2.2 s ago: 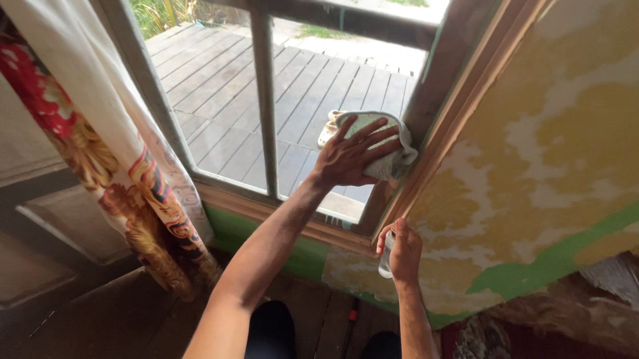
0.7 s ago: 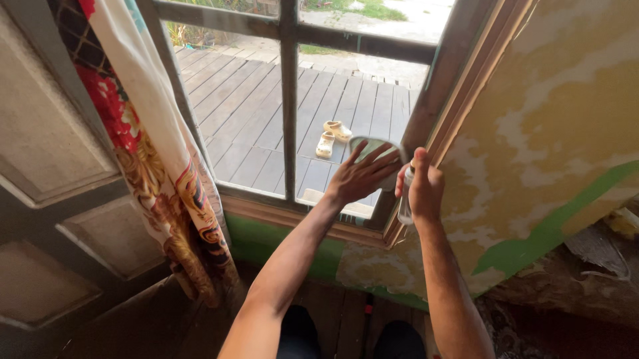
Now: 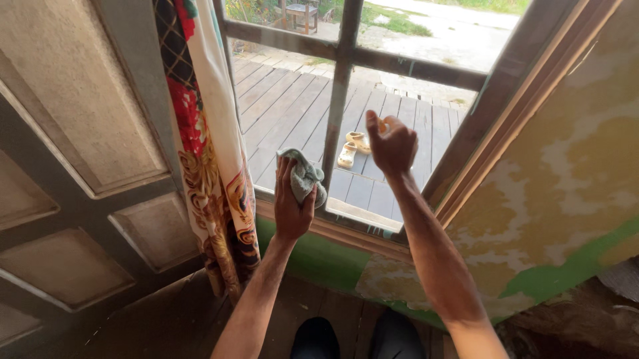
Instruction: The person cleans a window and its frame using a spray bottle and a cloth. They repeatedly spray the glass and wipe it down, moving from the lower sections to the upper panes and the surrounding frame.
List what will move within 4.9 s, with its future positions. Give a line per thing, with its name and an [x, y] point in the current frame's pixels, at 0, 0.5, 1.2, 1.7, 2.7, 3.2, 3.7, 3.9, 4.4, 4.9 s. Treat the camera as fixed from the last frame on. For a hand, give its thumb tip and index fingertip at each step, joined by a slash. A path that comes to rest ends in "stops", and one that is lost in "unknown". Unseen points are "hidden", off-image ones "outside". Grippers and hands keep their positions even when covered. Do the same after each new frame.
pale green cleaning cloth: [302, 176] [353, 171] [440, 144] [456, 81] [349, 93] [447, 125] [352, 94] [338, 119] [347, 104] [461, 128]
small clear spray bottle: [383, 138] [452, 164] [482, 197] [477, 176] [435, 182] [457, 193] [439, 188] [426, 192] [438, 200] [463, 217]
left hand: [313, 186]/[291, 159] [363, 184]/[344, 152] [455, 171]/[464, 139] [483, 125]/[482, 70] [384, 104]/[347, 76] [462, 165]/[472, 126] [384, 112]/[361, 78] [364, 131]/[337, 105] [380, 118]/[351, 88] [483, 169]/[490, 125]
right hand: [373, 116]/[378, 133] [473, 122]/[452, 149] [519, 149]/[482, 170] [511, 128]/[482, 150] [451, 136]/[428, 168] [485, 146]/[456, 171] [461, 145]/[434, 172] [443, 148]/[421, 176] [456, 156]/[432, 182] [486, 174]/[459, 197]

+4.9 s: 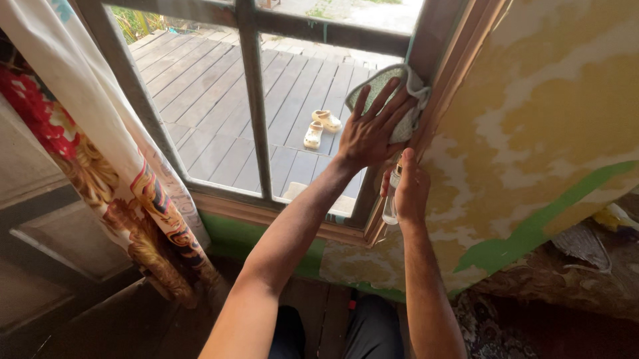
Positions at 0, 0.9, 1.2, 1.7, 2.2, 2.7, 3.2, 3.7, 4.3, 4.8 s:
pale green cleaning cloth: [389, 102] [294, 95] [244, 112] [189, 146] [134, 155] [130, 146] [157, 126] [191, 123] [246, 126] [163, 113]
small clear spray bottle: [392, 196] [372, 216] [342, 207] [272, 186] [236, 158] [204, 151] [213, 169] [239, 178] [269, 188] [248, 179]
floral curtain: [95, 155] [95, 155] [95, 155] [95, 155] [56, 146] [57, 148] [89, 136] [92, 143] stops
left hand: [415, 144]/[416, 97] [332, 118]/[317, 82] [274, 117]/[238, 96] [200, 146]/[175, 136] [143, 156]/[115, 144] [140, 147]/[114, 135] [165, 127]/[141, 122] [223, 131]/[184, 109] [273, 142]/[251, 115] [183, 115]/[144, 106]
right hand: [411, 150]/[390, 176] [387, 171]/[368, 197] [351, 164]/[338, 190] [264, 143]/[265, 172] [217, 138]/[232, 161] [181, 136]/[203, 155] [198, 142]/[209, 168] [235, 145]/[233, 171] [271, 154]/[264, 179] [243, 146]/[242, 175]

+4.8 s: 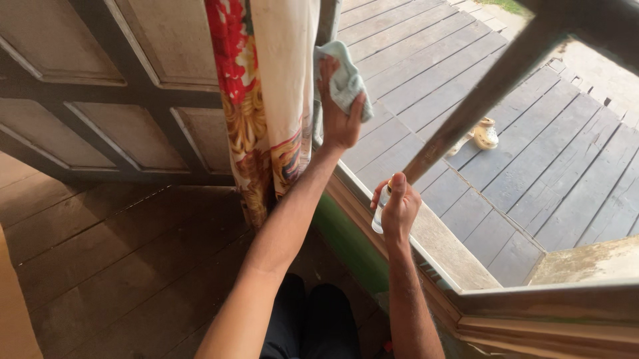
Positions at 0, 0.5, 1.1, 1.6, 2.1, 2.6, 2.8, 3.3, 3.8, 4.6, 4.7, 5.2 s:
pale green cleaning cloth: [343, 82] [328, 133] [392, 156] [347, 163] [324, 135] [356, 161] [344, 140] [319, 137] [294, 139] [284, 138] [287, 139] [295, 140]
small clear spray bottle: [381, 208] [366, 208] [395, 234] [378, 238] [358, 229] [380, 231] [374, 228] [353, 217] [329, 216] [325, 193] [331, 197] [335, 216]
floral curtain: [265, 100] [265, 100] [265, 100] [265, 100] [265, 100] [265, 100] [265, 100] [265, 100] [234, 105] [198, 105] [202, 108] [217, 114]
left hand: [361, 95]/[331, 63] [329, 128]/[328, 123] [423, 191]/[402, 145] [369, 176]/[346, 150] [319, 128]/[321, 129] [377, 171]/[343, 149] [368, 151]/[330, 126] [321, 131]/[318, 128] [291, 138]/[296, 140] [291, 141]/[283, 132] [295, 143]/[288, 134] [306, 151]/[292, 132]
right hand: [403, 174]/[377, 195] [383, 173]/[363, 193] [424, 214]/[396, 218] [401, 210]/[377, 224] [376, 196]/[355, 217] [405, 202]/[380, 217] [395, 199]/[374, 215] [370, 185]/[350, 206] [341, 181]/[326, 202] [320, 172]/[323, 194] [327, 176]/[328, 200] [338, 183]/[331, 208]

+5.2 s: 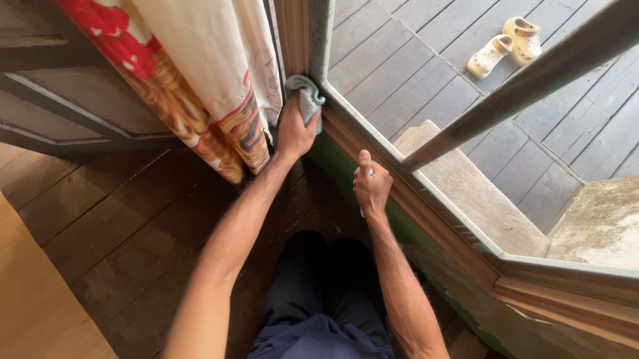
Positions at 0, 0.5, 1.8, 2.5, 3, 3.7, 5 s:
pale green cleaning cloth: [305, 98] [318, 108] [312, 87] [343, 151] [322, 126] [340, 140] [330, 236]
small clear spray bottle: [363, 189] [369, 198] [391, 198] [366, 201] [387, 216] [380, 213] [406, 265]
floral curtain: [200, 80] [221, 77] [190, 82] [231, 96] stops
left hand: [320, 110]/[299, 87] [331, 121]/[317, 100] [318, 96]/[304, 75] [364, 175]/[357, 153] [330, 145]/[323, 122] [357, 151]/[347, 133] [331, 240]/[330, 232]
right hand: [365, 151]/[358, 179] [374, 157]/[364, 184] [400, 159]/[383, 184] [377, 158]/[359, 183] [402, 176]/[382, 200] [389, 173]/[373, 196] [408, 237]/[397, 255]

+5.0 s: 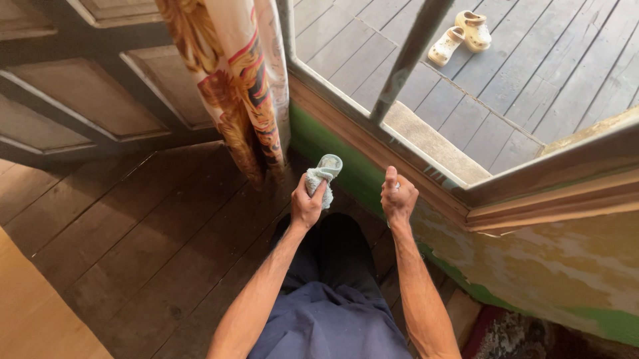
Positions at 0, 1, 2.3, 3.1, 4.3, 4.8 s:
pale green cleaning cloth: [323, 178] [404, 177] [439, 190] [434, 190] [318, 105] [360, 133]
small clear spray bottle: [393, 194] [447, 254] [434, 245] [431, 233] [389, 192] [408, 198]
left hand: [324, 180]/[322, 177] [409, 189]/[399, 168] [425, 191]/[439, 181] [426, 195]/[436, 191] [335, 114]/[323, 100] [383, 144]/[374, 132]
right hand: [391, 166]/[385, 190] [478, 220]/[450, 237] [460, 223]/[432, 233] [460, 216]/[430, 222] [403, 165]/[384, 182] [430, 167]/[404, 183]

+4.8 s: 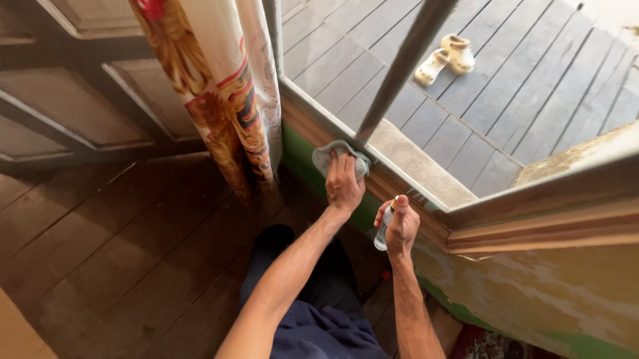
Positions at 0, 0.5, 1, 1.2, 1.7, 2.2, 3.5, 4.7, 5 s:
pale green cleaning cloth: [340, 160] [415, 199] [429, 101] outside outside hidden hidden outside outside
small clear spray bottle: [384, 227] [433, 262] [510, 257] [557, 200] hidden hidden outside outside hidden
floral curtain: [220, 80] [220, 80] [220, 80] [220, 80] [220, 80] outside outside outside outside
left hand: [363, 172]/[354, 160] [418, 197]/[415, 178] [433, 90]/[424, 76] outside outside unknown
right hand: [405, 198]/[382, 212] [477, 225]/[433, 236] [583, 176]/[485, 212] outside/[510, 147] unknown

